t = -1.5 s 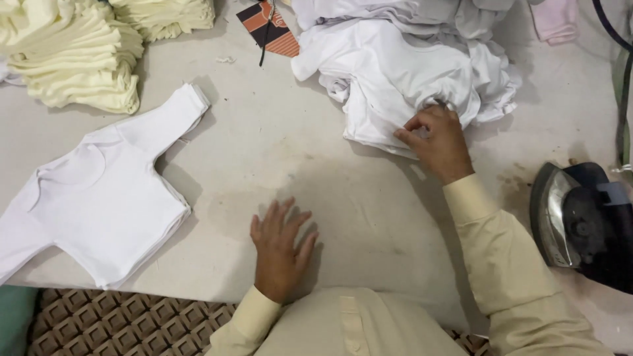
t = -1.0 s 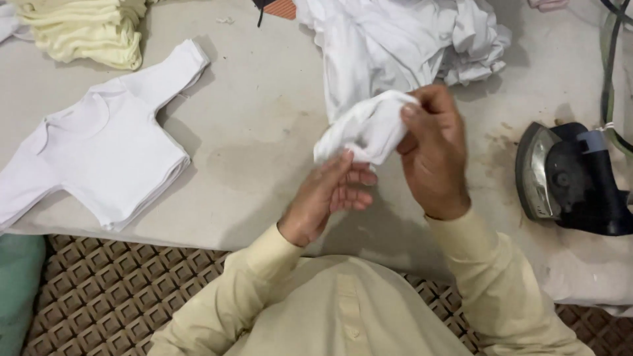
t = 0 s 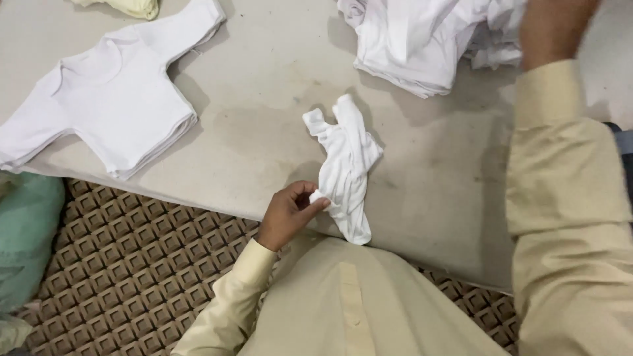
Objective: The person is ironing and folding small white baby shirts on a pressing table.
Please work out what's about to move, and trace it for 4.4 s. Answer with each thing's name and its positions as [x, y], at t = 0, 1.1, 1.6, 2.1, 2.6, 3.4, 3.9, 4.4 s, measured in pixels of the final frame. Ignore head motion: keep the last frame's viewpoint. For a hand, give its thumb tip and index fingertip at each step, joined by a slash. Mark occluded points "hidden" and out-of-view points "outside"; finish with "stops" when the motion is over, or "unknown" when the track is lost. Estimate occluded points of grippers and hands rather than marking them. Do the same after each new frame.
white long-sleeved baby shirt: [344, 168] [346, 181] [336, 187] [344, 161] [385, 196] [364, 163] [403, 90] [369, 169]
left hand: [328, 204]/[321, 196] [292, 208]/[315, 186] [276, 192]/[277, 176] [387, 212]/[409, 168] [355, 213]/[385, 174] [289, 163]/[301, 159] [293, 121]/[301, 107] [316, 200]/[324, 193]
right hand: [446, 48]/[453, 52] [398, 218]/[408, 220] [414, 225]/[415, 205] [386, 224]/[396, 188] [412, 198]/[423, 195] [477, 223]/[471, 218] [500, 170]/[513, 157] [387, 231]/[392, 213]

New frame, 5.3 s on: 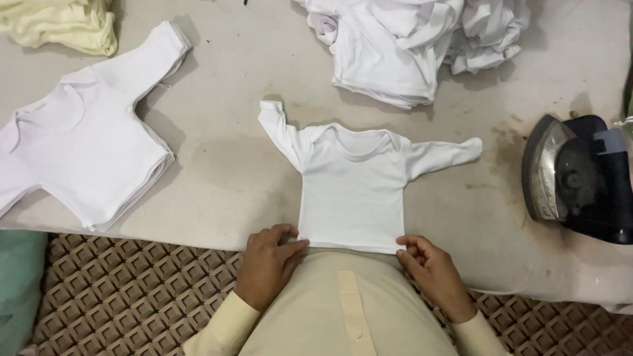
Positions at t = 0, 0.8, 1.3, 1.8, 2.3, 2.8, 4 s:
white long-sleeved baby shirt: [352, 188] [345, 190] [346, 191] [341, 195] [340, 193] [352, 184] [358, 187]
left hand: [304, 252]/[308, 247] [238, 154]/[224, 151] [248, 140]/[243, 144] [236, 155]/[226, 148] [234, 169]/[204, 147] [341, 167]/[318, 129] [376, 137]/[370, 137]
right hand: [399, 253]/[396, 245] [361, 157]/[354, 147] [325, 136]/[326, 127] [326, 151]/[316, 144] [329, 157]/[317, 149] [303, 256]/[307, 254] [481, 162]/[485, 142]

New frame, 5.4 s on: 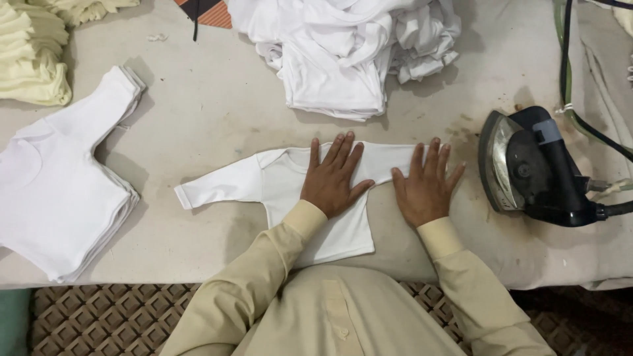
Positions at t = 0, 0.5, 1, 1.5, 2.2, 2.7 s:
right hand: [390, 171]/[413, 144] [397, 169]/[413, 142] [396, 171]/[411, 144] [446, 167]/[451, 149] [533, 134]/[549, 131] [535, 128]/[552, 125]

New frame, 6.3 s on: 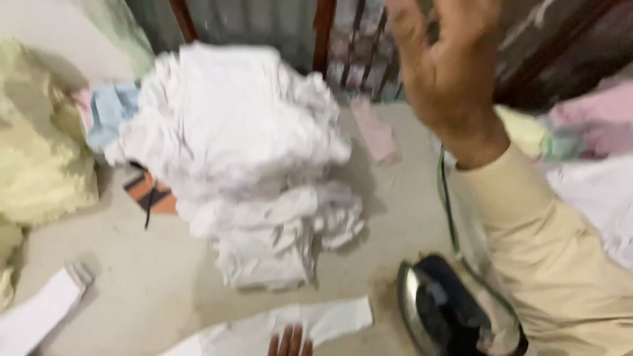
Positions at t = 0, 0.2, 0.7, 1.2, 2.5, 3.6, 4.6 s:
white long-sleeved baby shirt: [272, 334] [272, 334] [268, 351] outside outside outside outside
black and silver steam iron: [445, 309] [445, 309] [445, 309] [431, 334] outside outside hidden
left hand: [312, 343]/[312, 325] outside/[314, 352] outside outside outside outside outside
right hand: [387, 71]/[408, 69] [318, 325]/[319, 314] outside [413, 325]/[418, 309] outside/[227, 349] outside unknown

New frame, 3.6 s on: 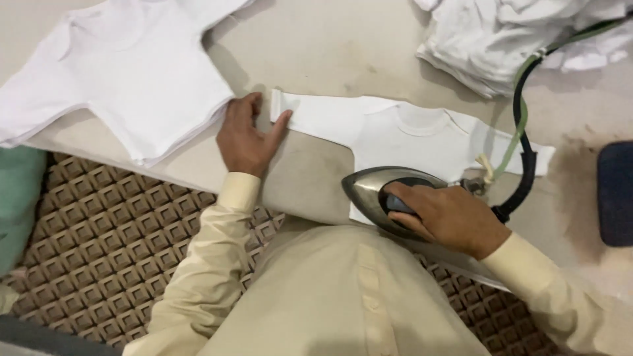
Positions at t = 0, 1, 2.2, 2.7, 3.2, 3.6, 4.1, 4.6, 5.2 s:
white long-sleeved baby shirt: [410, 153] [402, 169] [144, 72] [133, 70] stops
white long-sleeved baby shirt: hidden hidden hidden hidden outside outside [360, 120] [342, 116] [311, 194]
black and silver steam iron: [405, 203] hidden hidden [619, 194] stops
left hand: [290, 114]/[259, 98] [290, 103]/[262, 98] [178, 156]/[159, 133] [268, 151]/[234, 112] [373, 176]/[369, 153] [359, 175]/[354, 154] [307, 199]/[304, 184] [274, 96]/[280, 90] [255, 220]/[248, 213]

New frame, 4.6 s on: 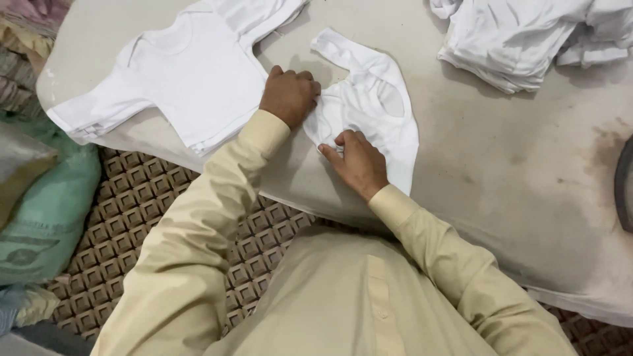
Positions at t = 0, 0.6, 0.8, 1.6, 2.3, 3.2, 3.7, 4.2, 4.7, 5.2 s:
white long-sleeved baby shirt: [368, 109] [341, 173] [339, 174] [471, 53] [502, 88] [451, 155] [435, 156] [439, 154] [445, 154] [446, 157]
left hand: [308, 96]/[313, 91] [288, 201]/[283, 193] [282, 194]/[278, 192] [326, 131]/[327, 141] [410, 139]/[417, 125] [348, 100]/[341, 117] [339, 116]/[331, 123] [342, 121]/[318, 110] [395, 135]/[392, 100] [423, 205]/[422, 163]
right hand: [325, 146]/[338, 146] [394, 218]/[387, 207] [387, 214]/[383, 209] [533, 188]/[519, 199] [544, 182]/[542, 161] [573, 137]/[583, 122] [416, 117]/[413, 106] [414, 129]/[410, 115] [392, 202]/[394, 188] [441, 216]/[443, 207]

